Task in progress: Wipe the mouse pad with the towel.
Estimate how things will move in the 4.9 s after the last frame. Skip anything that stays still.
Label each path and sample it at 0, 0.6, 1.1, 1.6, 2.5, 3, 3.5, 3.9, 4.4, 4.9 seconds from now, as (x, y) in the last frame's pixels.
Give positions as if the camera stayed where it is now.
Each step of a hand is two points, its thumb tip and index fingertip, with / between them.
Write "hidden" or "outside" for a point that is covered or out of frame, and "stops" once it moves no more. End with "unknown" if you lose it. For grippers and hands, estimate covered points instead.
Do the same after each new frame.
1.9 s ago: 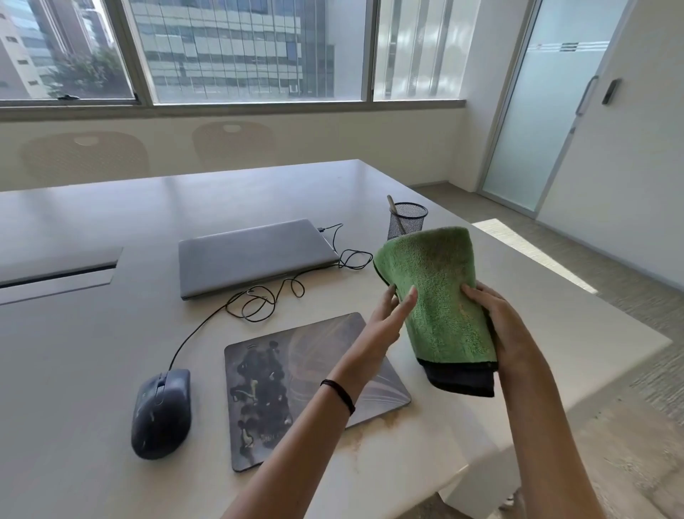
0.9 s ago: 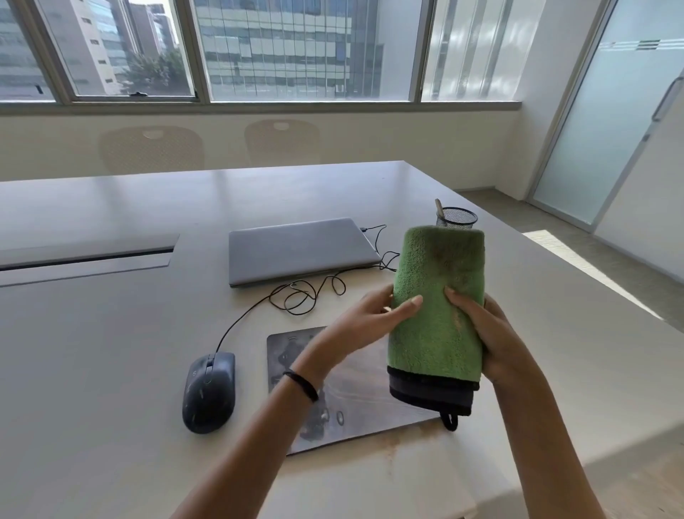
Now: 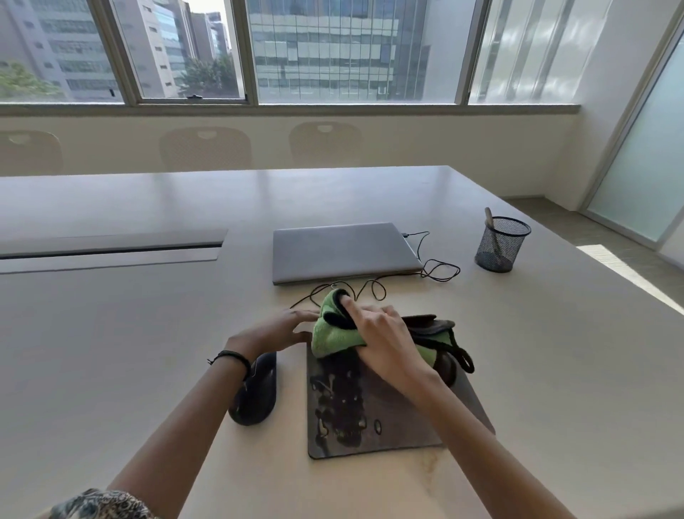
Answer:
green towel with black trim: (383, 337) (394, 352) (378, 350) (380, 350) (375, 355) (376, 339) (381, 358) (382, 338) (384, 351) (387, 347)
left hand: (317, 337)/(329, 322) (312, 335)/(323, 312) (310, 333)/(323, 310) (313, 333)/(321, 299) (307, 329)/(319, 294) (309, 332)/(316, 295) (312, 329)/(316, 292) (312, 331)/(316, 293) (312, 332)/(312, 294) (313, 331)/(314, 304)
right hand: (363, 335)/(340, 289) (390, 368)/(337, 355) (348, 347)/(315, 316) (370, 372)/(319, 361) (353, 373)/(308, 348) (354, 349)/(321, 313) (379, 380)/(325, 362) (360, 346)/(324, 311) (372, 373)/(322, 349) (365, 350)/(337, 310)

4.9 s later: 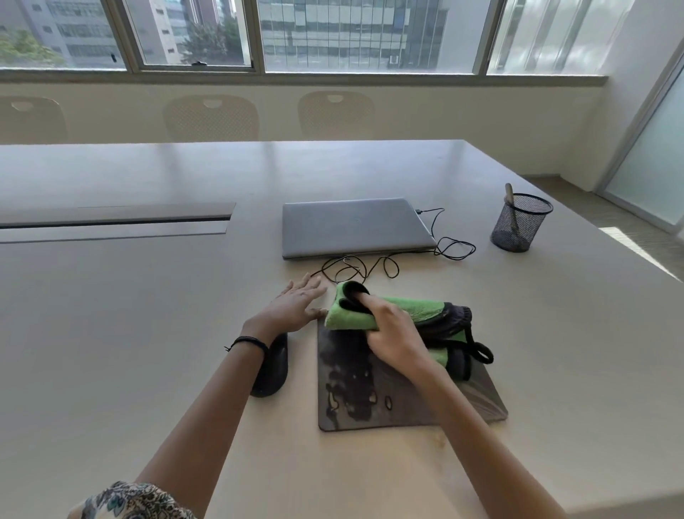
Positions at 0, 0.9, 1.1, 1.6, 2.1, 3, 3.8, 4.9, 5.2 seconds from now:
green towel with black trim: (400, 324) (391, 329) (389, 341) (393, 347) (385, 366) (420, 375) (421, 342) (445, 331) (413, 332)
left hand: (324, 307)/(325, 280) (320, 308)/(315, 275) (323, 308)/(315, 276) (336, 316)/(350, 297) (335, 317)/(348, 298) (335, 318)/(347, 300) (347, 343)/(349, 305) (340, 369)/(338, 305) (338, 379)/(339, 309)
right hand: (378, 327)/(350, 286) (375, 346)/(329, 323) (387, 362)/(332, 350) (390, 373)/(334, 358) (395, 390)/(334, 390) (428, 385)/(367, 389) (418, 350)/(361, 336) (429, 329)/(378, 316) (372, 331)/(346, 299)

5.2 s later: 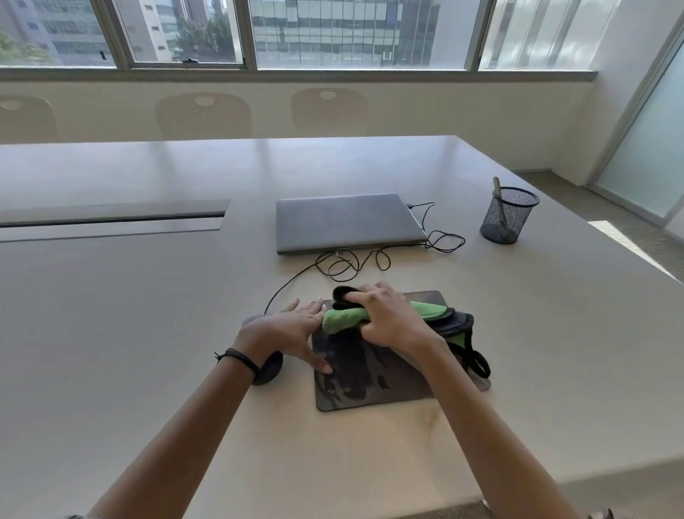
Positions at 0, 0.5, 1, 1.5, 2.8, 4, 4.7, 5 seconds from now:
green towel with black trim: (404, 321) (446, 318) (388, 313) (404, 326) (383, 314) (407, 328) (445, 315) (403, 338)
left hand: (332, 367)/(332, 301) (334, 369)/(329, 300) (331, 370)/(325, 301) (331, 369)/(324, 302) (329, 369)/(321, 304) (337, 378)/(327, 315) stops
right hand: (364, 321)/(339, 291) (415, 310)/(393, 281) (361, 289)/(348, 273) (374, 303)/(362, 280) (352, 304)/(336, 278) (418, 335)/(367, 332) (444, 318)/(403, 301) (410, 355)/(364, 353)

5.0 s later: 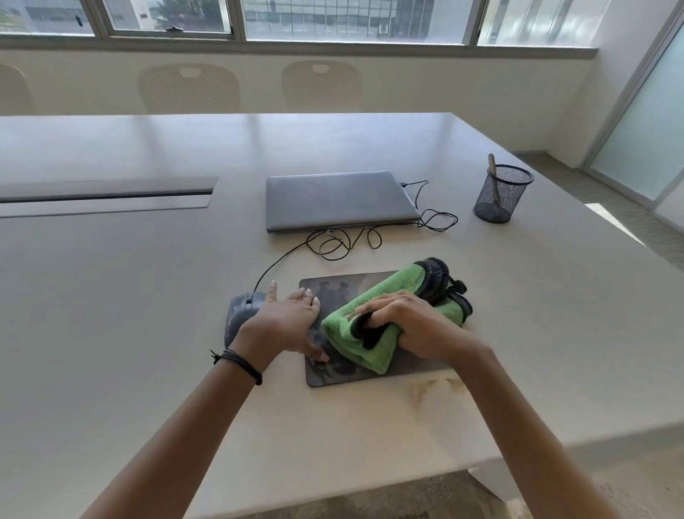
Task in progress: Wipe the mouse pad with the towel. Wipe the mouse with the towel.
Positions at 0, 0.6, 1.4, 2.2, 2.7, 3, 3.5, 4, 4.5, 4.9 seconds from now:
green towel with black trim: (393, 316) (486, 303) (449, 315) (417, 292) (463, 286) (488, 283) (383, 266) (303, 263) (288, 286) (285, 292)
left hand: (326, 355)/(319, 294) (328, 357)/(319, 295) (327, 357)/(319, 295) (327, 357)/(320, 295) (328, 356)/(319, 296) (329, 342)/(322, 293) (263, 348)/(247, 274) (252, 371)/(223, 291) (254, 365)/(228, 288) (252, 363)/(235, 288)
right hand: (400, 332)/(355, 330) (501, 321)/(454, 321) (475, 336)/(432, 340) (379, 298)/(359, 272) (428, 273)/(429, 260) (455, 255)/(468, 254) (363, 238)/(354, 210) (266, 255)/(239, 241) (232, 280)/(220, 285) (226, 295)/(220, 305)

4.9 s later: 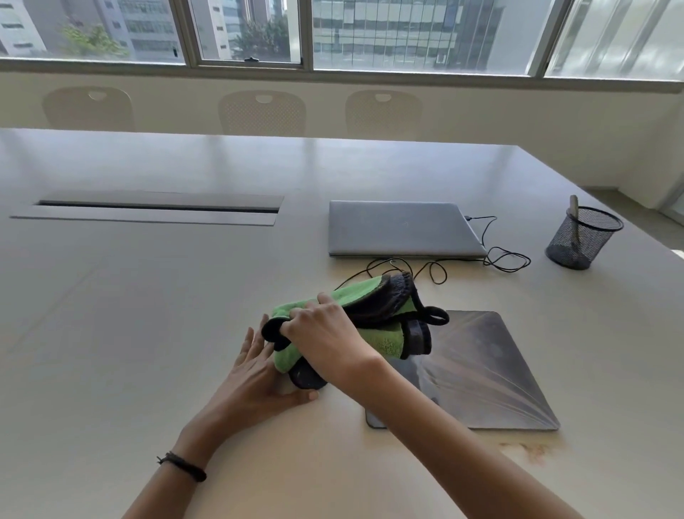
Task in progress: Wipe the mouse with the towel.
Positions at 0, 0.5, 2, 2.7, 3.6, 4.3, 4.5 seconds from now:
green towel with black trim: (351, 325) (358, 355) (361, 318) (386, 338) (374, 352) (369, 360) (389, 350)
left hand: (317, 397)/(301, 315) (314, 382)/(305, 321) (318, 398)/(295, 320) (316, 399)/(292, 322) (308, 340)/(324, 318) stops
right hand: (295, 323)/(287, 331) (308, 374)/(294, 371) (332, 318)/(293, 304) (363, 333)/(323, 313) (350, 362)/(310, 360) (338, 414)/(325, 429) (354, 385)/(325, 394)

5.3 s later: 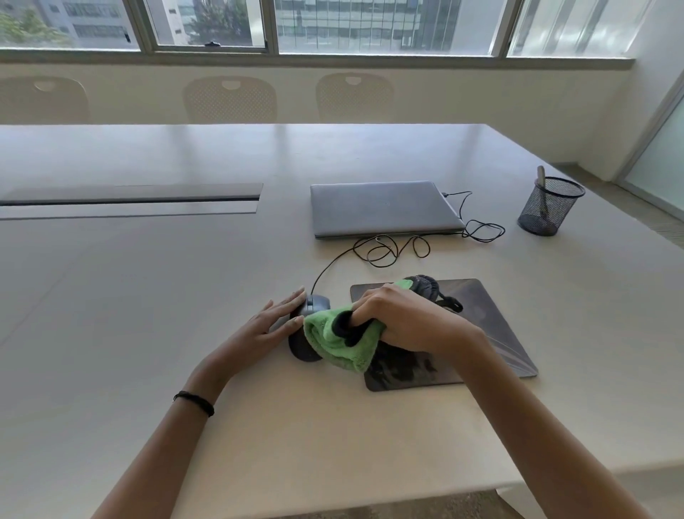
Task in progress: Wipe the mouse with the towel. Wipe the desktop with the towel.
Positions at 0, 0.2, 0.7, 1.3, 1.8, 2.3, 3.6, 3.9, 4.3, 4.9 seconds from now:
green towel with black trim: (374, 321) (380, 304) (386, 302) (371, 325) (450, 285) (608, 333) (655, 358) stops
gray patterned mouse pad: (435, 332) (435, 332) (435, 332) (435, 332) (435, 332) (435, 332) (435, 332) (444, 335) (440, 339) (430, 304)
left hand: (303, 319)/(309, 291) (302, 318)/(310, 291) (303, 317)/(310, 291) (304, 318)/(309, 291) (302, 314)/(311, 290) (377, 314)/(382, 295) (385, 304)/(374, 285) (383, 293)/(384, 274) (369, 294)/(378, 278) (363, 279)/(358, 266)
right hand: (384, 325)/(341, 333) (393, 304)/(353, 303) (385, 301)/(342, 307) (335, 376)/(324, 387) (416, 298)/(378, 301) (559, 306)/(529, 279) (517, 300)/(511, 289) (502, 303)/(495, 297) (498, 307)/(486, 301) (485, 269)/(473, 267)

